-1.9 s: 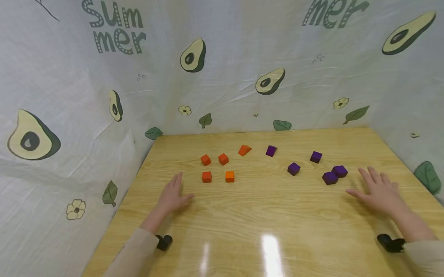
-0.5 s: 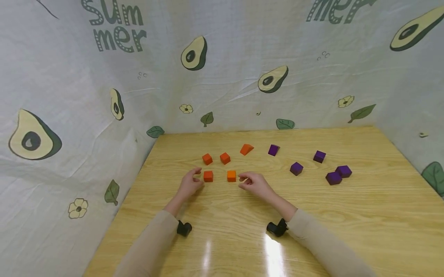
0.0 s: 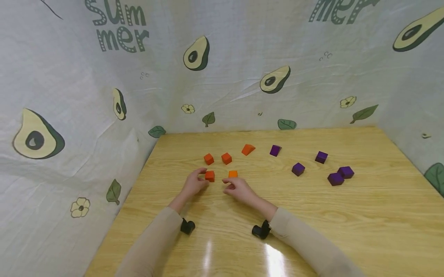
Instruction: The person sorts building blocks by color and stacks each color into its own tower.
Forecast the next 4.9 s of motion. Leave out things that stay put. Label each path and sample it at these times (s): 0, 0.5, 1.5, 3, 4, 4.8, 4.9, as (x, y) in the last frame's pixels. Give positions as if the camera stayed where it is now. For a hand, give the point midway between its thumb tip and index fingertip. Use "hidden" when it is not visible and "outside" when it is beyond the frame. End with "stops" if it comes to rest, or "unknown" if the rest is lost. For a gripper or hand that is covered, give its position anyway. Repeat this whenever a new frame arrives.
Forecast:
red-orange cube block: (210, 176) (210, 176) (210, 176) (215, 180) (227, 187) (231, 189) (231, 189)
left hand: (208, 177) (207, 176) (208, 175) (215, 182) (227, 191) (232, 193) (232, 193)
right hand: (223, 187) (220, 184) (217, 176) (218, 183) (230, 190) (236, 192) (235, 192)

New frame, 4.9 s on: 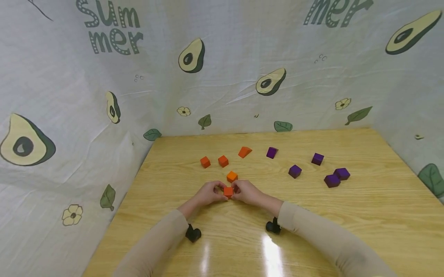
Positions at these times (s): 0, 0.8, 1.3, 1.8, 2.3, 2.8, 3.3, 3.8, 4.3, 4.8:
bright orange cube block: (232, 177) (230, 177) (230, 177) (231, 177) (234, 179) (238, 185) (237, 191) stops
right hand: (232, 195) (228, 177) (230, 178) (233, 179) (236, 182) (240, 186) (240, 193) stops

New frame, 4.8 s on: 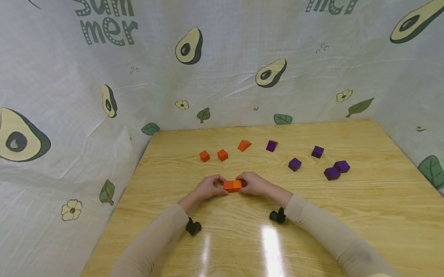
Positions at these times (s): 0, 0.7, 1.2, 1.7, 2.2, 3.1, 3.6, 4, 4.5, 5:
right hand: (239, 188) (239, 189) (240, 184) (239, 170) (236, 157) (224, 156) (224, 156) (227, 158) stops

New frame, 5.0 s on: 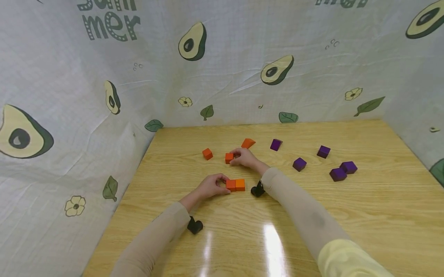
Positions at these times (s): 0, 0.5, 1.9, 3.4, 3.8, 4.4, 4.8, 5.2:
red-orange cube block: (229, 158) (231, 159) (232, 179) (230, 179) (230, 179) (236, 176) stops
right hand: (231, 158) (233, 158) (234, 181) (231, 182) (232, 182) (237, 180) (241, 181) (241, 183)

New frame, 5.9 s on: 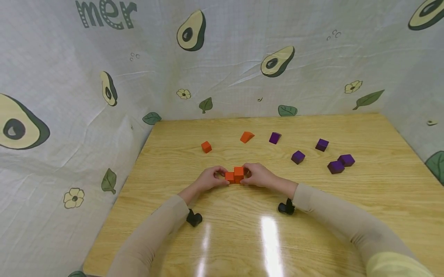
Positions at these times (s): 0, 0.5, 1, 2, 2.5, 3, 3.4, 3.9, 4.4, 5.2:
red-orange cube block: (206, 147) (206, 147) (206, 147) (207, 146) (208, 147) (217, 152) (221, 161) (225, 169) (228, 171) (229, 172)
left hand: (230, 180) (227, 176) (205, 149) (208, 148) (210, 147) (218, 152) (223, 161) (227, 170) (231, 174) (232, 175)

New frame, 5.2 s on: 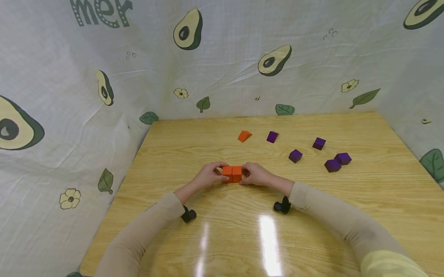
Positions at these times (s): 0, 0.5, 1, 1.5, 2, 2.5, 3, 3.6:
right hand: (242, 181) (239, 180) (240, 179) (240, 179) (240, 179) (242, 177) (253, 146) (247, 131)

